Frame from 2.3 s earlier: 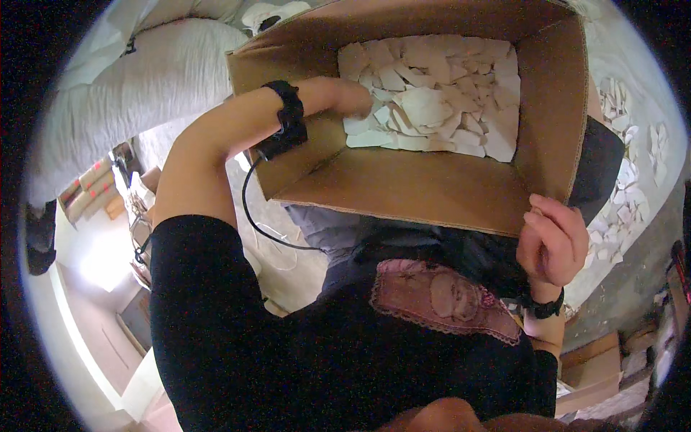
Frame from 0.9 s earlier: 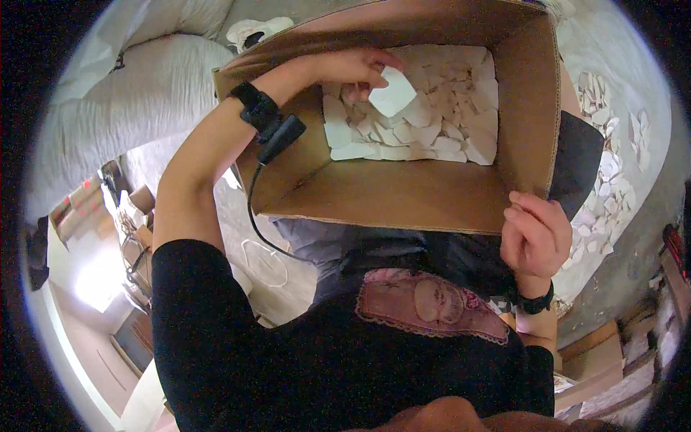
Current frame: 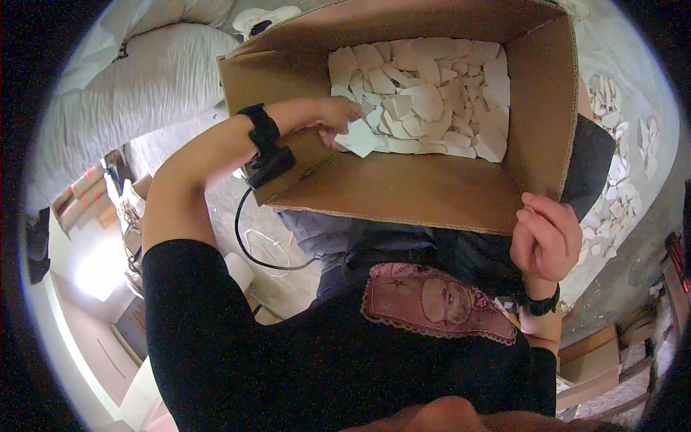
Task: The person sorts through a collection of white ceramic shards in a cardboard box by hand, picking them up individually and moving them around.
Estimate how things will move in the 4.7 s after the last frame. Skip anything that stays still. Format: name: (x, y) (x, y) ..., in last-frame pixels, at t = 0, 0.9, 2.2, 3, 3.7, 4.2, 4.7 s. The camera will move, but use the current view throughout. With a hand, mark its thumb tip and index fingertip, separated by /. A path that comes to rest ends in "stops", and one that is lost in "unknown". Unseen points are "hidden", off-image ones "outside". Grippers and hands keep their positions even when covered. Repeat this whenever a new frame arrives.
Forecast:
open cardboard box: (408, 119) (408, 119) (412, 113) (419, 109) (411, 105) (413, 108) (418, 106)
left hand: (348, 134)/(362, 124) (339, 128)/(339, 128) (370, 93)/(383, 80) (344, 93)/(350, 93) (337, 77)/(337, 72) (338, 62)/(336, 56) (336, 79)/(339, 74)

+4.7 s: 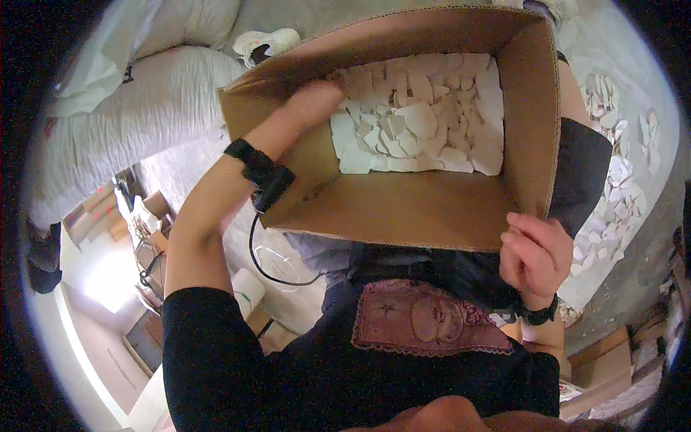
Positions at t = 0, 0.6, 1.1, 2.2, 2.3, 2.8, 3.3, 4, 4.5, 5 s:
open cardboard box: (404, 130) (396, 129) (394, 131) (391, 138) (392, 138) (394, 137) (396, 133) (403, 133) (393, 135) (391, 137)
angular white ceramic shard: hidden hidden hidden hidden hidden (393, 124) (393, 124) (403, 111) (362, 122) (342, 139)
left hand: (332, 101)/(334, 96) (352, 113)/(351, 111) (339, 97)/(342, 96) (355, 163)/(357, 160) (351, 163)/(354, 160) (351, 159)/(354, 156) (356, 166)/(355, 164) (403, 114)/(407, 104) (356, 109)/(365, 108) (333, 128)/(343, 128)

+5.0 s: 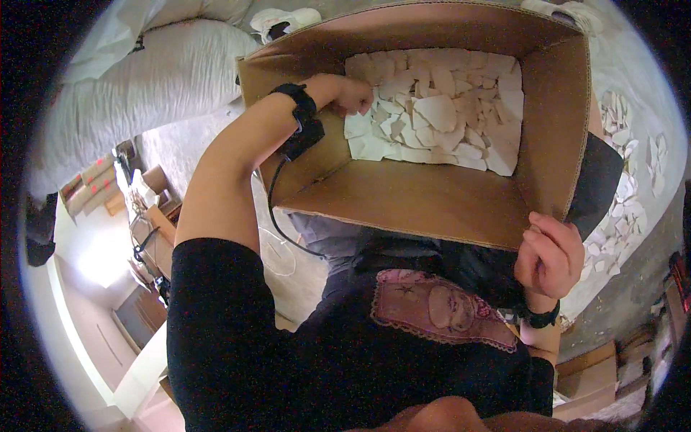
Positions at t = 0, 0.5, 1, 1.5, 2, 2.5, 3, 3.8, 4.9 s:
large rounded white ceramic shard: (437, 112) (437, 112) (441, 112) (431, 112) (369, 95) (357, 98) (358, 100) (361, 95) hidden
left hand: (350, 112)/(360, 113) (351, 110)/(358, 112) (420, 112)/(417, 93) (418, 104)/(427, 94) (371, 76)/(385, 81) (357, 80)/(362, 78) (372, 83)/(370, 80) (433, 119)/(424, 98) (355, 84)/(358, 85)

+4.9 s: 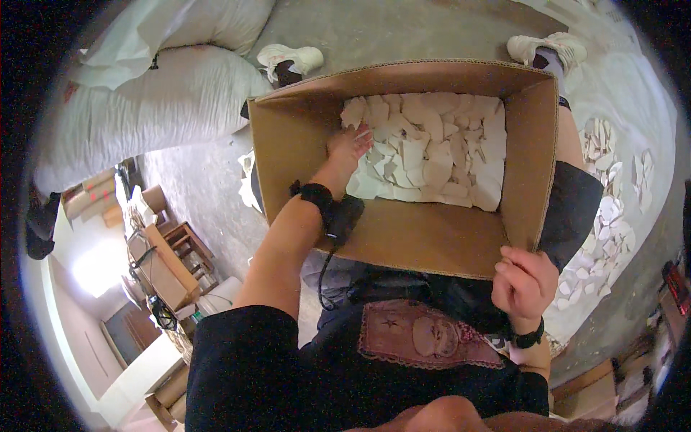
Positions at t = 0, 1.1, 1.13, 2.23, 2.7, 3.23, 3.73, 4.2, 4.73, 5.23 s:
tapered white ceramic shard: hidden hidden hidden hidden hidden hidden (377, 115) (378, 133) (372, 124) (367, 118)
left hand: (351, 125)/(354, 126) (360, 121)/(366, 118) (360, 121)/(365, 117) (393, 118)/(384, 104) (380, 112)/(379, 101) (380, 118)/(380, 111) (360, 110)/(362, 109) (359, 135)/(362, 136) (358, 135)/(361, 134) (378, 154)/(380, 157)

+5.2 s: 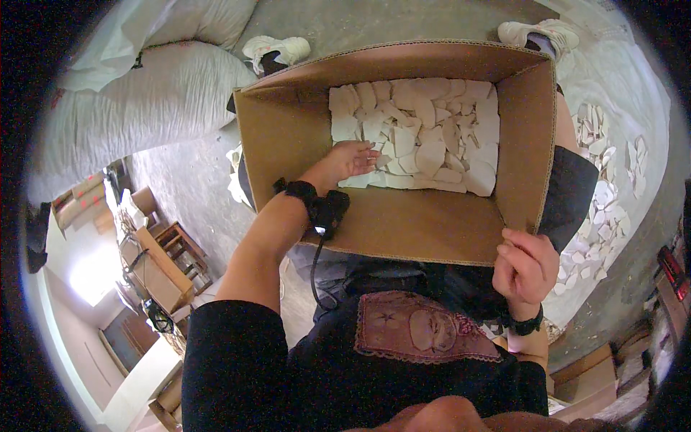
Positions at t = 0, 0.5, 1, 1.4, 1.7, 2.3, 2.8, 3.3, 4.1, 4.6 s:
tapered white ceramic shard: (356, 106) (350, 101) (361, 102) (375, 92) (368, 98) (370, 95) (370, 95) (370, 95) (373, 93) (377, 88)
left hand: (368, 142)/(370, 146) (347, 119)/(349, 119) (352, 118)/(355, 119) (366, 106)/(369, 105) (359, 111)/(363, 111) (367, 115)/(373, 114) (367, 109)/(372, 109) (371, 108)/(372, 109) (361, 103)/(361, 96) (368, 94)/(369, 93)

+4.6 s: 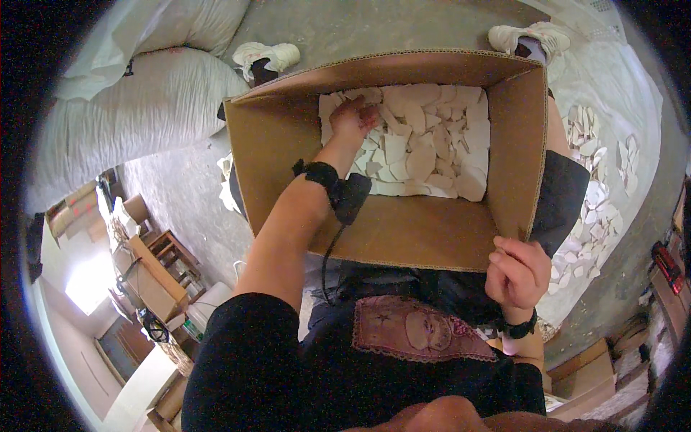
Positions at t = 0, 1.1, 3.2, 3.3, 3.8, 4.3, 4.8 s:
left hand: (358, 100)/(359, 100) (368, 112)/(362, 108) (386, 111)/(376, 118) (389, 113)/(378, 118) (363, 142)/(353, 142) (390, 154)/(386, 134) (362, 105)/(366, 103)

